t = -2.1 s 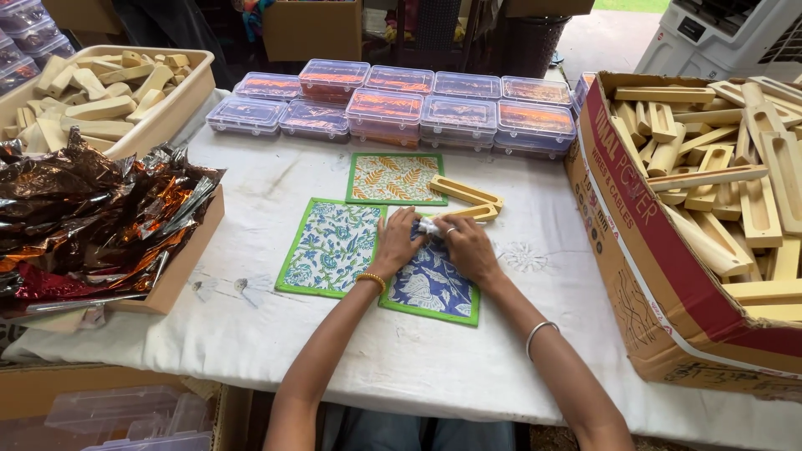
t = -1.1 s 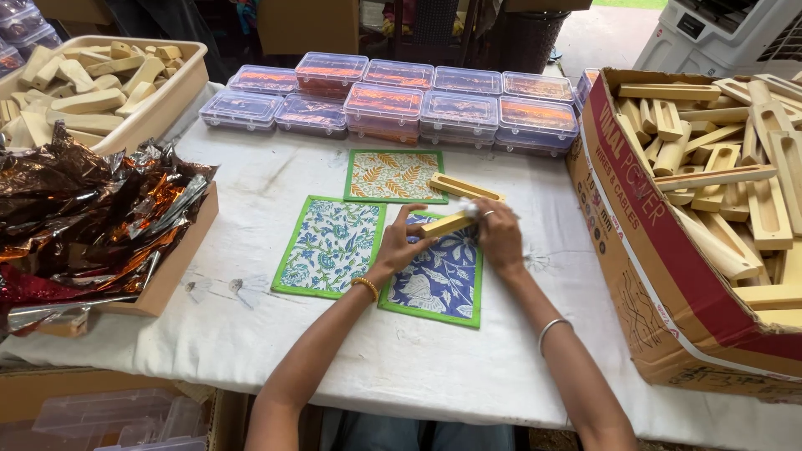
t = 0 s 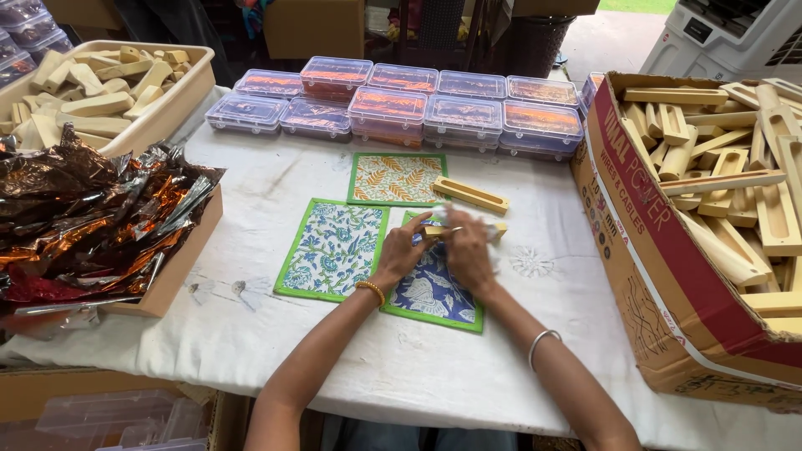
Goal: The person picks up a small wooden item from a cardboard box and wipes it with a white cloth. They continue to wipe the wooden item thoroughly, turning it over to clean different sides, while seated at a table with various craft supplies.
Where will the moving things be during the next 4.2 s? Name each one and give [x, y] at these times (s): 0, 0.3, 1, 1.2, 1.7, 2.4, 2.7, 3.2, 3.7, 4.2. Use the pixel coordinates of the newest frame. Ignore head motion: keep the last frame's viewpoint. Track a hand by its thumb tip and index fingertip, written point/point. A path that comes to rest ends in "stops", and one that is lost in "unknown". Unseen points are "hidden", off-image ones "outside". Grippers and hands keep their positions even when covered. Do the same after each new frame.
grooved wooden holder: [461, 232] [461, 225] [460, 227] [454, 228] [467, 230] [450, 225] [463, 230] [445, 221] [447, 227] [459, 229]
white cloth: [454, 218] [439, 222] [425, 223] [459, 222] [435, 232] [462, 221] [429, 223] [473, 215] [446, 222] [447, 219]
left hand: [434, 242]/[430, 211] [431, 237]/[427, 224] [430, 238]/[426, 224] [429, 237]/[432, 222] [438, 238]/[435, 214] [421, 221]/[413, 216] [425, 226]/[415, 214] [422, 221]/[416, 213] [429, 230]/[414, 211] [434, 245]/[430, 212]
right hand: [448, 227]/[446, 213] [452, 227]/[443, 211] [434, 236]/[429, 214] [463, 225]/[458, 213] [435, 233]/[439, 223] [464, 231]/[464, 216] [436, 237]/[435, 213] [473, 222]/[476, 212] [454, 233]/[448, 211] [458, 229]/[456, 212]

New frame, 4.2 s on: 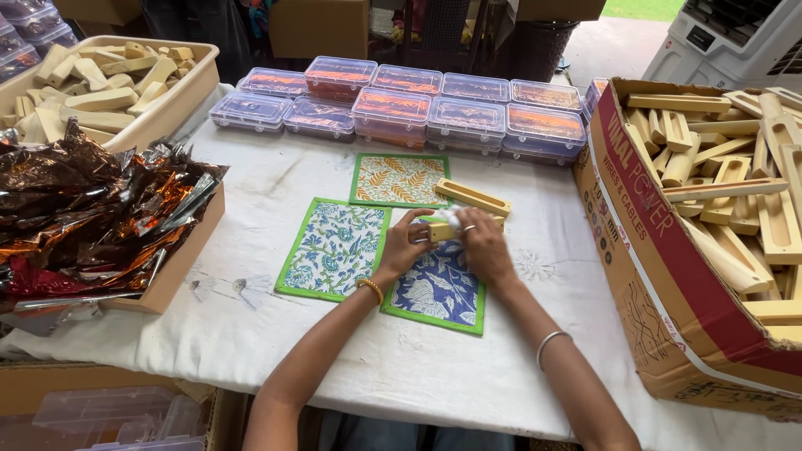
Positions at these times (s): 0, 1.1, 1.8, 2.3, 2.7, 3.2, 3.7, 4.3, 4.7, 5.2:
white cloth: [450, 219] [430, 226] [440, 227] [483, 223] [443, 232] [493, 220] [452, 227] [449, 229] [494, 217] [452, 224]
left hand: [436, 245]/[433, 212] [430, 237]/[427, 207] [435, 243]/[432, 221] [439, 242]/[432, 220] [439, 252]/[436, 225] stops
right hand: [461, 230]/[459, 212] [441, 237]/[437, 215] [450, 235]/[447, 222] [483, 229]/[484, 222] [445, 240]/[445, 232] [487, 227]/[489, 220] [449, 236]/[450, 228] [443, 240]/[444, 233] [484, 227]/[489, 220] [451, 236]/[452, 229]

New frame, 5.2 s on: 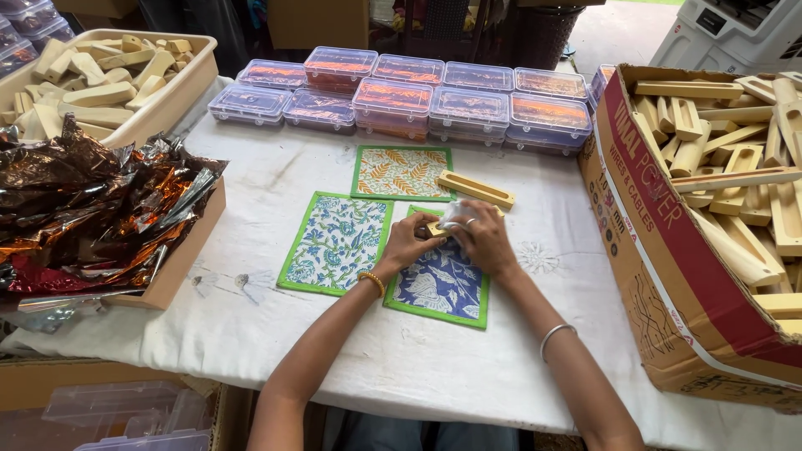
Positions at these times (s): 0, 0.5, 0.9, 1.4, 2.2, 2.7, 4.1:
white cloth: [454, 215] [456, 215] [472, 212] [492, 205] [477, 205] [478, 204] [475, 199]
left hand: [443, 241]/[436, 218] [443, 242]/[437, 218] [443, 240]/[438, 218] [454, 251]/[447, 220] [442, 247]/[433, 211] [442, 247]/[433, 211] [418, 203]/[425, 217]
right hand: [452, 228]/[453, 220] [451, 226]/[456, 218] [468, 222]/[468, 216] [490, 212]/[494, 209] [475, 218]/[473, 206] [482, 216]/[478, 201] [481, 216]/[482, 196]

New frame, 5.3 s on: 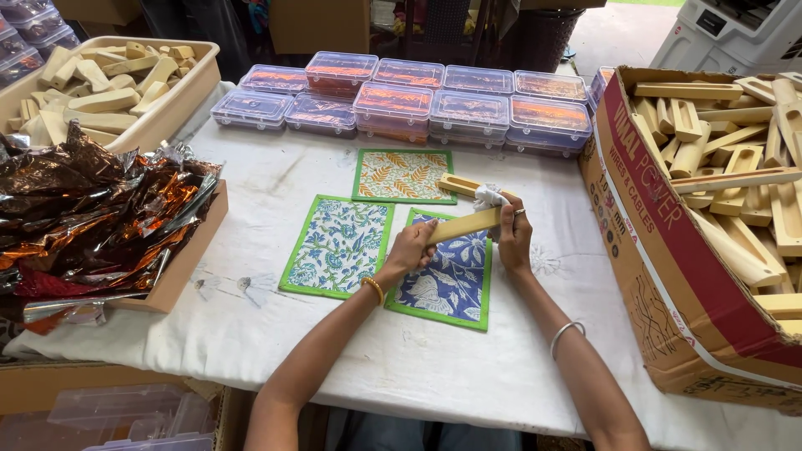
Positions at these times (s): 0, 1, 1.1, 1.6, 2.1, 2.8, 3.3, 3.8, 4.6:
grooved wooden holder: [465, 224] [467, 218] [468, 216] [482, 215] [475, 211] [471, 210] [462, 204] [481, 219] [477, 205]
white cloth: [490, 198] [490, 211] [474, 222] [491, 203] [466, 227] [461, 230] [447, 237] [490, 209] [460, 227]
left hand: [435, 222]/[438, 241] [441, 224]/[444, 239] [441, 226]/[446, 238] [460, 254]/[457, 250] [453, 249]/[452, 244] [448, 246]/[448, 249] [441, 243]/[449, 236] [456, 245]/[451, 252] [444, 237]/[448, 241]
right hand: [508, 205]/[496, 196] [511, 207]/[490, 201] [497, 209]/[474, 205] [504, 197]/[487, 204] [486, 204]/[470, 211] [478, 207]/[465, 212] [466, 216]/[451, 225] [510, 197]/[490, 206] [482, 209]/[469, 213]

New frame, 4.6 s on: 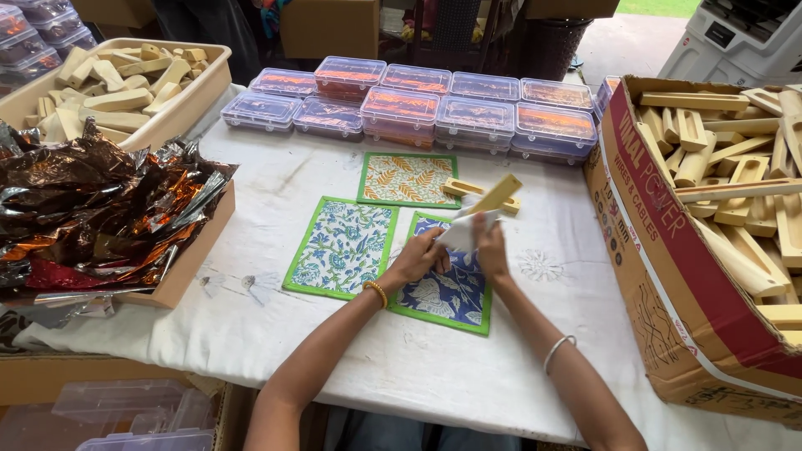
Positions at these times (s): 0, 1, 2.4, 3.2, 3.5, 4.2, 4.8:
grooved wooden holder: [481, 209] [488, 216] [429, 217] [460, 227] [459, 231] [453, 219] [450, 223]
white cloth: [464, 231] [478, 222] [450, 249] [497, 210] [493, 216] [489, 207] [483, 217]
left hand: [448, 241]/[452, 244] [453, 246]/[455, 252] [434, 221]/[424, 209] [449, 241]/[443, 235] [442, 238]/[432, 227] [442, 236]/[427, 223] [436, 238]/[425, 224]
right hand: [486, 213]/[474, 217] [499, 208]/[485, 212] [441, 244]/[449, 230] [500, 210]/[507, 196] [499, 216]/[494, 211] [493, 211]/[495, 199] [487, 216]/[490, 202]

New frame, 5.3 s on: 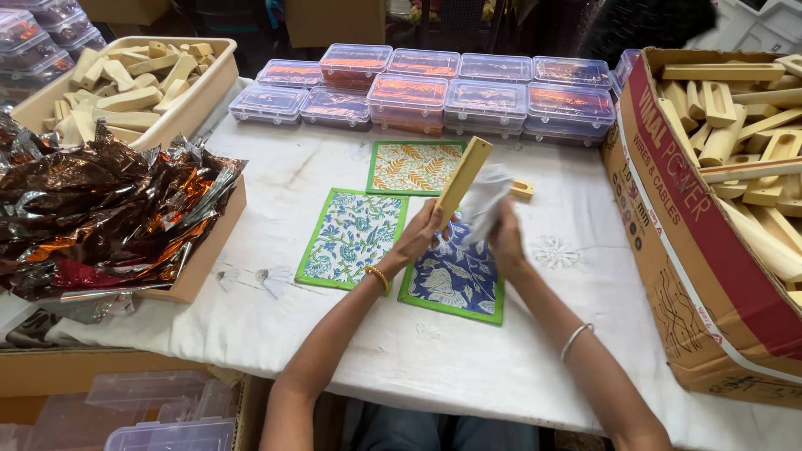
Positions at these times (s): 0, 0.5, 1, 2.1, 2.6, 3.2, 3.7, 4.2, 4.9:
grooved wooden holder: [460, 184] [496, 209] [490, 200] [491, 199] [496, 205] [500, 219] [495, 223] [486, 199] [499, 206]
white cloth: [486, 200] [523, 188] [487, 210] [466, 224] [492, 202] [522, 195] [522, 190] [470, 218] [511, 190]
left hand: [439, 206]/[452, 214] [467, 243]/[466, 240] [458, 239]/[459, 239] [451, 238]/[448, 230] [467, 243]/[452, 237] [473, 250]/[457, 245] [470, 251]/[457, 245] [466, 249]/[449, 240] [464, 234]/[462, 253]
right hand: [508, 199]/[485, 197] [539, 182]/[519, 183] [506, 194]/[487, 205] [481, 212]/[473, 214] [514, 197]/[496, 192] [547, 190]/[523, 188] [532, 183]/[512, 187] [482, 203]/[474, 206] [531, 182]/[503, 176]

